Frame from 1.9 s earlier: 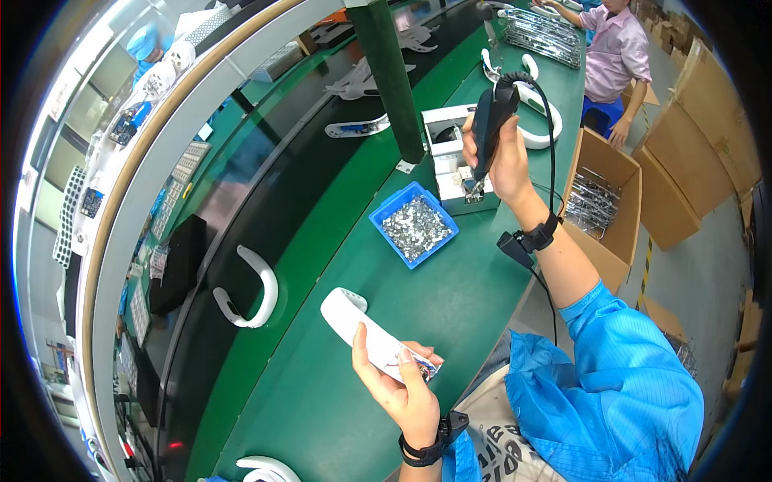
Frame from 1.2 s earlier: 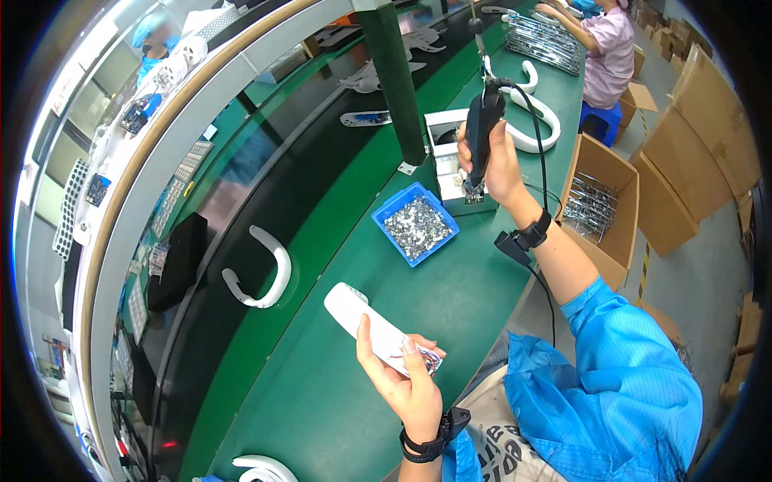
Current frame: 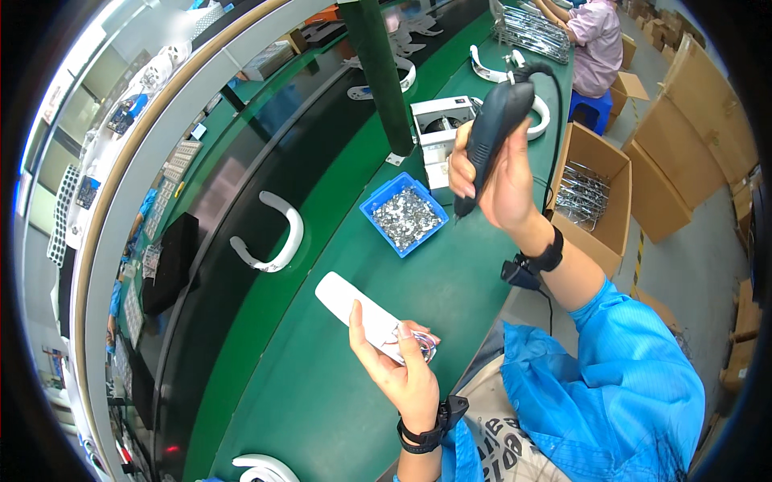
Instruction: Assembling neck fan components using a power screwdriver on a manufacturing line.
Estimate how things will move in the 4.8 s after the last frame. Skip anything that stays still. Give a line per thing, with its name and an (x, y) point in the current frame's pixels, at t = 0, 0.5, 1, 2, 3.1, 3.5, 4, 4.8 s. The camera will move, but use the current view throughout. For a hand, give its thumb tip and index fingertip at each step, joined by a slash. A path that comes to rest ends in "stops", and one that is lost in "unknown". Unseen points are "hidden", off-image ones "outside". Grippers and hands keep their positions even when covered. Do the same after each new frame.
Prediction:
black power screwdriver: (493, 136) (535, 226) (499, 239) (452, 191) (422, 159) stops
white U-shaped neck fan: (369, 317) (341, 320) (323, 326) (309, 361) (290, 326) (286, 323) (279, 325) (290, 324)
left hand: (404, 327)/(355, 304) (408, 329)/(362, 302) (412, 333)/(363, 309) (359, 359)/(324, 322) (360, 317)/(294, 302) (363, 318)/(297, 303) (350, 329)/(297, 301) (361, 336)/(300, 306)
right hand: (531, 117)/(455, 145) (582, 229)/(416, 322) (487, 262)/(379, 328) (482, 217)/(444, 182) (386, 337)/(382, 339) (379, 325)/(373, 316) (379, 324)/(370, 318) (396, 334)/(382, 326)

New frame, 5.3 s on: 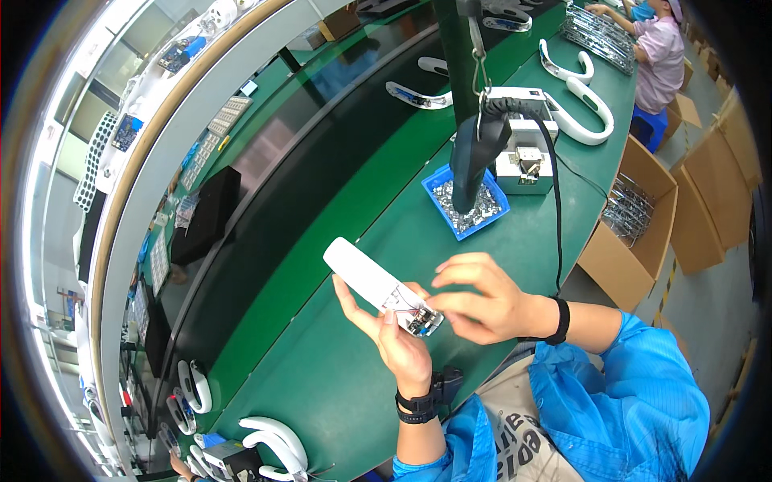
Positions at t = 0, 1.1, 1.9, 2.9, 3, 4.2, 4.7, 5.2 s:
white U-shaped neck fan: (376, 283) (377, 131) stops
left hand: (389, 309)/(343, 273) (403, 282)/(404, 273) (392, 286)/(399, 277) (398, 286)/(405, 276) (398, 286)/(405, 277) (388, 291)/(404, 286) (391, 288)/(395, 287) (390, 289)/(394, 290)
right hand: (449, 309)/(437, 300) (473, 248)/(468, 244) (470, 203)/(471, 199) (467, 219)/(465, 208) (466, 220)/(464, 210) (395, 296)/(391, 296) (398, 286)/(389, 287) (397, 286)/(396, 285)

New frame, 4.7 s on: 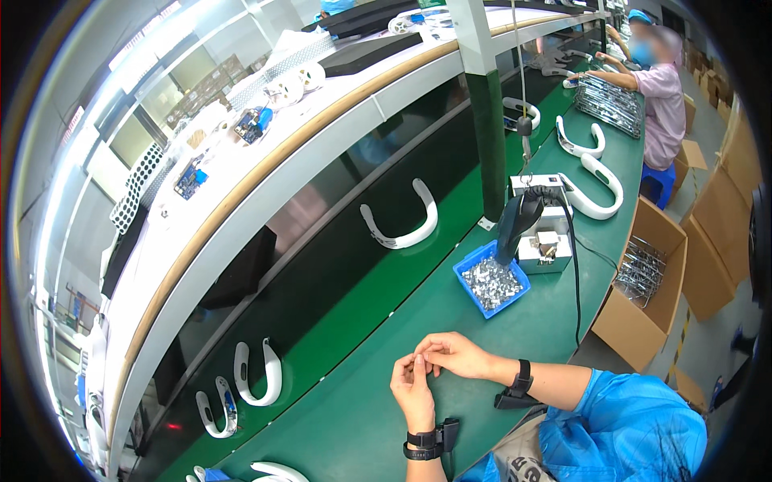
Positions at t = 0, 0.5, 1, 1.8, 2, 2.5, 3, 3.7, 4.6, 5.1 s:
white U-shaped neck fan: (222, 430) (222, 430) (222, 430) (222, 430) (222, 430) (253, 406) (240, 378) (359, 480) (396, 442) (418, 420)
small metal clip: hidden (417, 356) (422, 354) (424, 353) (428, 345) (424, 356) (424, 358) (434, 395) hidden hidden
left hand: (417, 357)/(421, 356) (417, 358)/(420, 359) (420, 358)/(423, 354) (421, 357)/(417, 348) (358, 371)/(356, 360) (245, 416)/(264, 412) (226, 384)/(229, 373) (405, 395)/(387, 369) (425, 398)/(396, 371) (422, 398)/(397, 377)
right hand: (424, 355)/(415, 356) (423, 356)/(421, 355) (425, 352)/(422, 352) (429, 352)/(430, 356) (431, 343)/(433, 348) (428, 352)/(431, 354) (428, 355)/(431, 356) (441, 394)/(440, 390) (432, 398)/(440, 389) (452, 399)/(441, 379)

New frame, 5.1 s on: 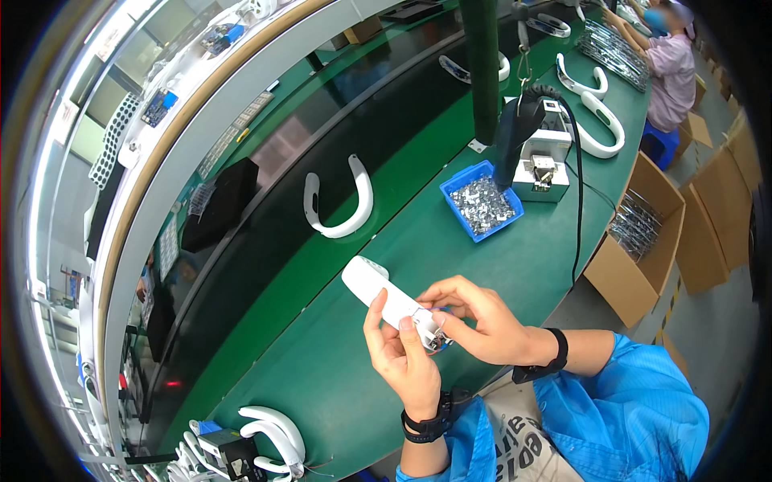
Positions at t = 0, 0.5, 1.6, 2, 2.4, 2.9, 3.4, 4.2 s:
black power screwdriver: (516, 135) (516, 135) (569, 118) (566, 128) (620, 128) (575, 134) (548, 162) (619, 133)
white U-shaped neck fan: (390, 301) (443, 269) (457, 246) (474, 239) (497, 229) (518, 263) (514, 269) (474, 271)
left hand: (405, 315)/(378, 292) (434, 301)/(421, 273) (442, 288)/(425, 264) (455, 282)/(439, 258) (473, 269)/(459, 248) (475, 271)/(458, 248) (471, 277)/(461, 281) (450, 291)/(432, 265)
right hand: (438, 318)/(426, 295) (540, 206)/(554, 168) (593, 117)/(539, 122) (590, 118)/(537, 134) (663, 127)/(574, 141) (631, 135)/(477, 195) (607, 174)/(467, 207) (668, 143)/(570, 134)

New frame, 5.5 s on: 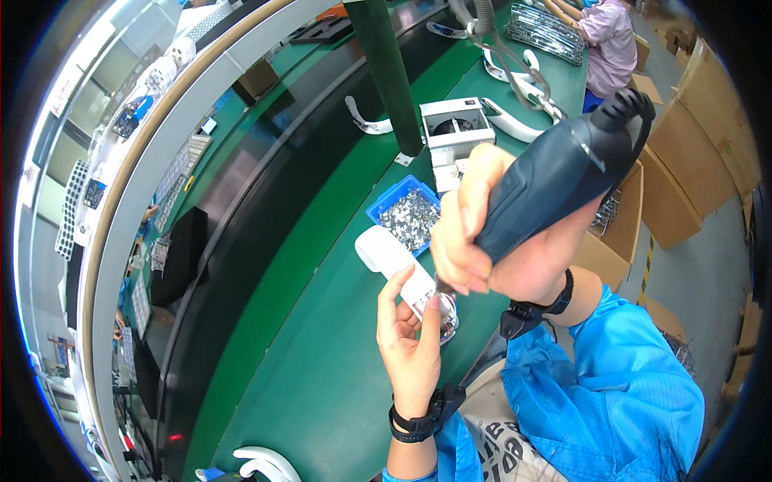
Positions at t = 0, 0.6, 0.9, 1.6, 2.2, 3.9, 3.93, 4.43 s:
black power screwdriver: (555, 183) (493, 216) (481, 229) (485, 211) (356, 171) stops
white U-shaped neck fan: (404, 271) (398, 266) (388, 254) (387, 296) (339, 327) (339, 310) (339, 310) (344, 302)
left hand: (433, 298)/(406, 270) (438, 304)/(410, 267) (435, 300)/(407, 269) (379, 322)/(382, 288) (327, 366)/(330, 318) (368, 333)/(339, 309) (369, 332)/(339, 308) (369, 330)/(344, 300)
right hand: (628, 176)/(483, 216) (608, 210)/(443, 250) (523, 219)/(419, 290) (535, 213)/(501, 166) (391, 373)/(379, 339) (396, 334)/(380, 330) (395, 333)/(379, 327) (401, 325)/(390, 321)

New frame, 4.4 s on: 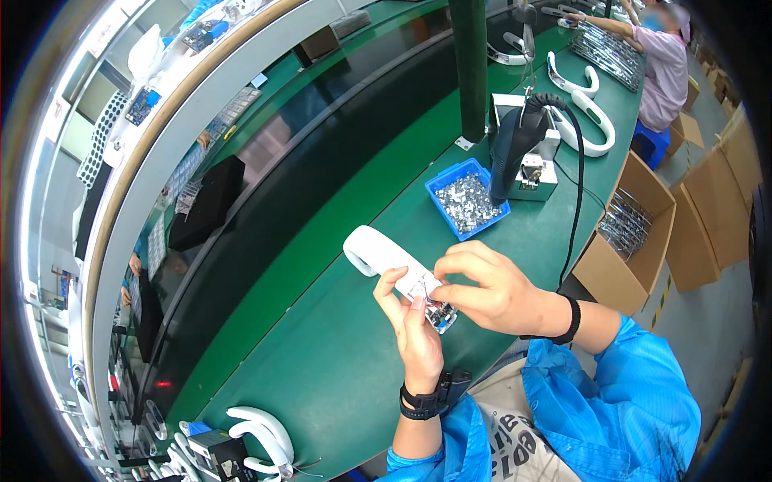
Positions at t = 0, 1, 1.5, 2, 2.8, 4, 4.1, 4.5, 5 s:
white U-shaped neck fan: (398, 268) (403, 268) (399, 268) (383, 279) (313, 209) stops
left hand: (419, 300)/(397, 266) (420, 298)/(399, 265) (418, 297)/(398, 268) (385, 297)/(352, 268) (375, 296)/(376, 282) (413, 296)/(420, 284) (413, 296)/(419, 284) (409, 295)/(415, 284) (367, 296)/(380, 293)
right hand: (450, 300)/(443, 293) (460, 310)/(447, 300) (458, 311)/(445, 299) (471, 293)/(463, 277) (451, 294)/(448, 291) (470, 203)/(472, 199) (470, 201)/(471, 198) (496, 230)/(493, 232) (374, 294)/(380, 297)

